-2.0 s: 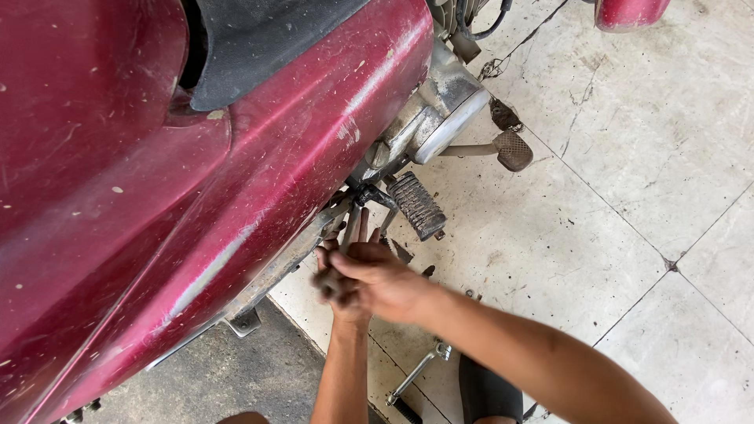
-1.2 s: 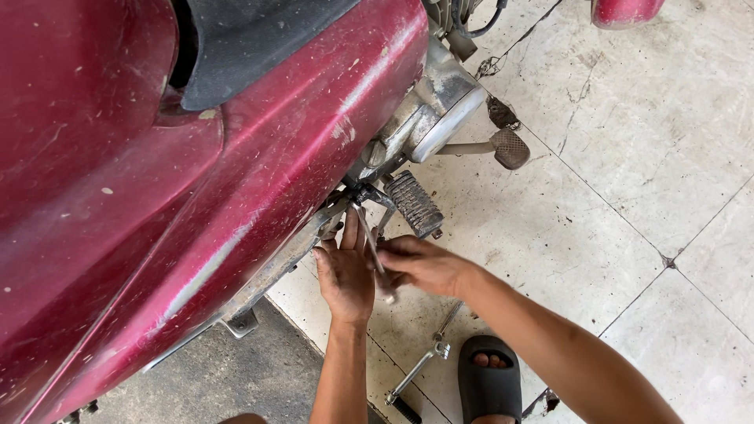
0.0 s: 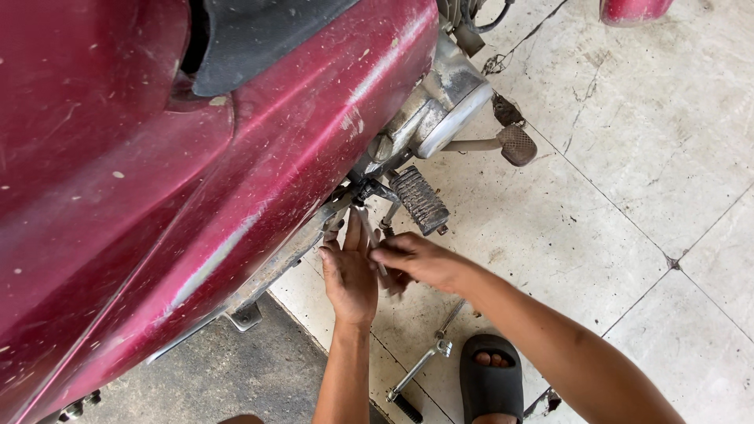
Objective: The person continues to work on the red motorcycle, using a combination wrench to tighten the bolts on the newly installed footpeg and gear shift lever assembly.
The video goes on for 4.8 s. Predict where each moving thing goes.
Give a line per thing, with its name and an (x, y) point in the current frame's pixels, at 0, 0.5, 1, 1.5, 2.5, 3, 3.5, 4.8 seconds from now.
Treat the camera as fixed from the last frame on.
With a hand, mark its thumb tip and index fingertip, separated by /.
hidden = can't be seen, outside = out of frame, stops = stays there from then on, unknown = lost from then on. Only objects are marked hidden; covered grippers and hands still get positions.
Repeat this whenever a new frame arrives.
steel combination wrench: (376, 250) (387, 241) (335, 236) (390, 230) (391, 228) (369, 249) (413, 245) (418, 239)
left hand: (318, 256)/(340, 236) (322, 252)/(337, 223) (330, 247)/(353, 218) (364, 248)/(344, 229) (325, 253)/(337, 224) (337, 235)/(340, 235) (349, 228)/(356, 224) (357, 201)/(363, 209)
right hand: (377, 261)/(376, 277) (379, 249)/(394, 266) (368, 232)/(347, 244) (388, 232)/(385, 243) (404, 239)/(417, 240) (366, 265)/(361, 260) (399, 256)/(410, 256) (409, 244)/(428, 251)

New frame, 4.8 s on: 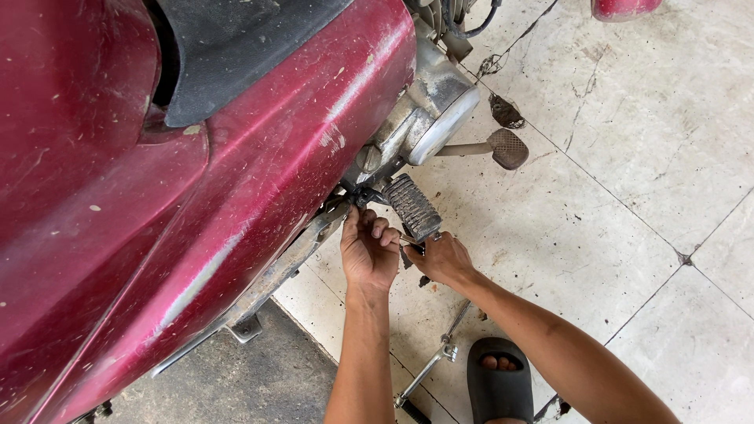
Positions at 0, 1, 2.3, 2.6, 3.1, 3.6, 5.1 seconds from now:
steel combination wrench: (419, 246) (421, 249) (396, 232) (401, 232) (347, 256) (404, 241) (387, 245)
left hand: (355, 212)/(362, 219) (356, 215)/(364, 214) (339, 248)/(365, 232) (334, 249)/(363, 269) (332, 284)/(327, 244) (347, 253)/(361, 219) (324, 268)/(360, 215)
right hand: (410, 252)/(429, 258) (407, 251)/(425, 260) (382, 214)/(393, 243) (407, 243)/(414, 234) (334, 273)/(326, 270) (423, 253)/(410, 255) (398, 266)/(407, 256)

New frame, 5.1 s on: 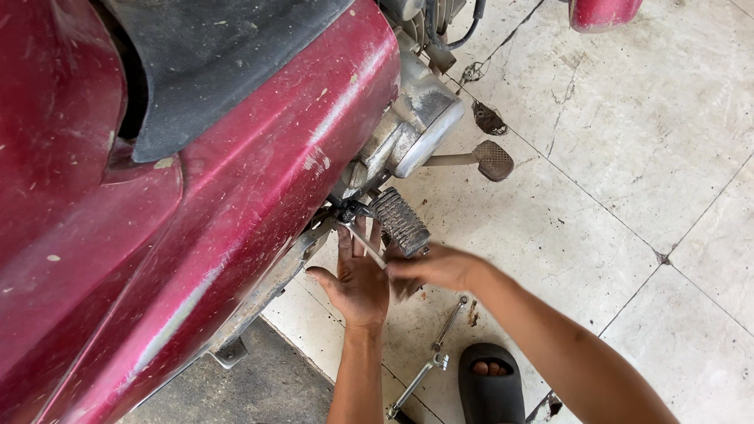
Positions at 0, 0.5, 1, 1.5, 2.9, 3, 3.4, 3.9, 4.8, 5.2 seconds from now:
steel combination wrench: (373, 256) (353, 275) (385, 228) (335, 271) (387, 231) (369, 263) (362, 267) (346, 272) (386, 239) (322, 272)
left hand: (309, 281)/(345, 226) (323, 281)/(339, 231) (314, 281)/(344, 231) (346, 303)/(330, 284) (313, 279)/(343, 229) (311, 277)/(344, 225) (310, 274)/(343, 221) (306, 276)/(341, 225) (311, 274)/(342, 224) (303, 277)/(339, 222)
right hand: (385, 277)/(393, 265) (347, 291)/(342, 299) (406, 242)/(405, 238) (352, 277)/(380, 265) (399, 239)/(401, 233) (378, 274)/(394, 260) (362, 287)/(364, 295) (346, 296)/(338, 302) (399, 251)/(394, 254) (307, 288)/(303, 292)

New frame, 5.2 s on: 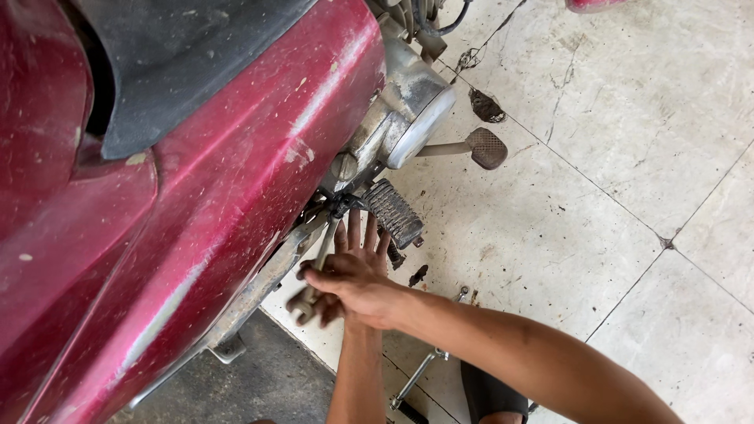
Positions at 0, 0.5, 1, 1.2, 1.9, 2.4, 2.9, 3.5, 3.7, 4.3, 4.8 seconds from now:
steel combination wrench: (318, 266) (375, 240) (351, 293) (408, 253) (393, 245) (399, 249) (400, 249) (425, 245) (448, 244) (450, 219) (409, 181)
left hand: (299, 271)/(335, 215) (305, 271)/(339, 220) (328, 276)/(321, 247) (333, 240)/(340, 226) (336, 222)/(342, 222) (338, 222)/(344, 227) (337, 221)/(341, 222) (335, 219)/(343, 222) (340, 221)/(345, 223) (339, 215)/(345, 226) (336, 220)/(345, 237)
right hand: (303, 282)/(300, 286) (388, 252)/(382, 250) (333, 309)/(343, 298) (406, 266)/(401, 273) (384, 262)/(398, 280) (385, 261)/(399, 281) (389, 260)/(400, 280) (412, 252)/(418, 261) (435, 250)/(439, 258) (437, 225)/(440, 233) (397, 199)/(409, 190)

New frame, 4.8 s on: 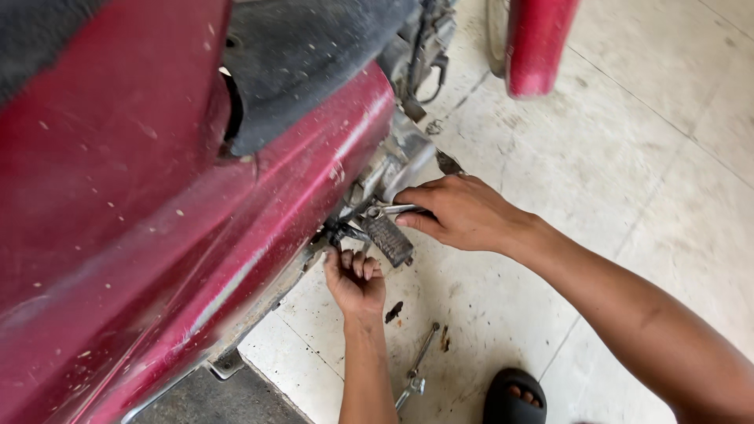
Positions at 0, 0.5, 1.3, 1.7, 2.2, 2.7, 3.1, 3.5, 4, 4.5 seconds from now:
steel combination wrench: (409, 210) (420, 213) (420, 198) (449, 211) (376, 254) (365, 229) (358, 235) (361, 230) (354, 229) (352, 216)
left hand: (331, 252)/(338, 268) (330, 251)/(336, 262) (331, 242)/(338, 256) (334, 234)/(339, 252) (340, 241)/(346, 258) stops
right hand: (401, 223)/(407, 218) (411, 214)/(416, 211) (417, 201)/(419, 196) (446, 219)/(440, 208) (389, 261)/(369, 252) (378, 233)/(366, 232) (380, 233)/(367, 234) (377, 231)/(365, 229) (377, 229)/(367, 228) (389, 224)/(377, 227)

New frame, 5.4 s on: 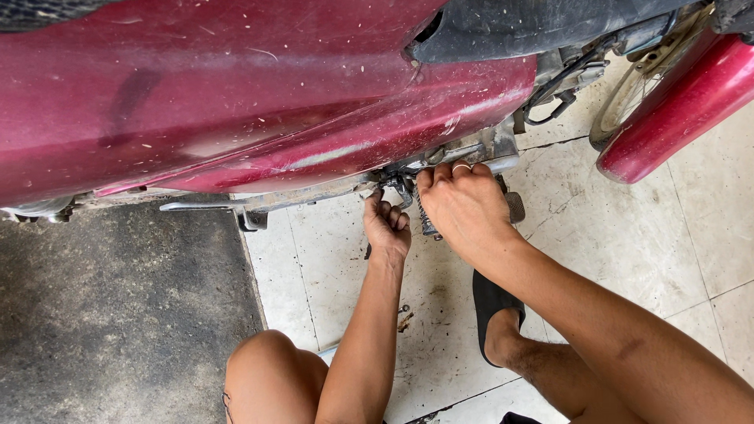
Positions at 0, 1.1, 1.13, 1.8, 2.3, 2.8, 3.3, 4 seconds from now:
steel combination wrench: (419, 172) (415, 171) (415, 171) (421, 172) (434, 176) (439, 169) (435, 175) (433, 174)
left hand: (380, 194)/(380, 206) (382, 191)/(382, 203) (382, 191)/(382, 203) (400, 207)/(393, 197) (419, 213)/(409, 219) (418, 217)/(407, 220) (416, 220)/(403, 218) (405, 225)/(397, 232)
right hand: (444, 199)/(437, 189) (439, 197)/(430, 189) (439, 198)/(429, 189) (446, 201)/(438, 193) (457, 186)/(454, 192) (459, 181)/(458, 188) (455, 184)/(458, 192) (452, 186)/(450, 191)

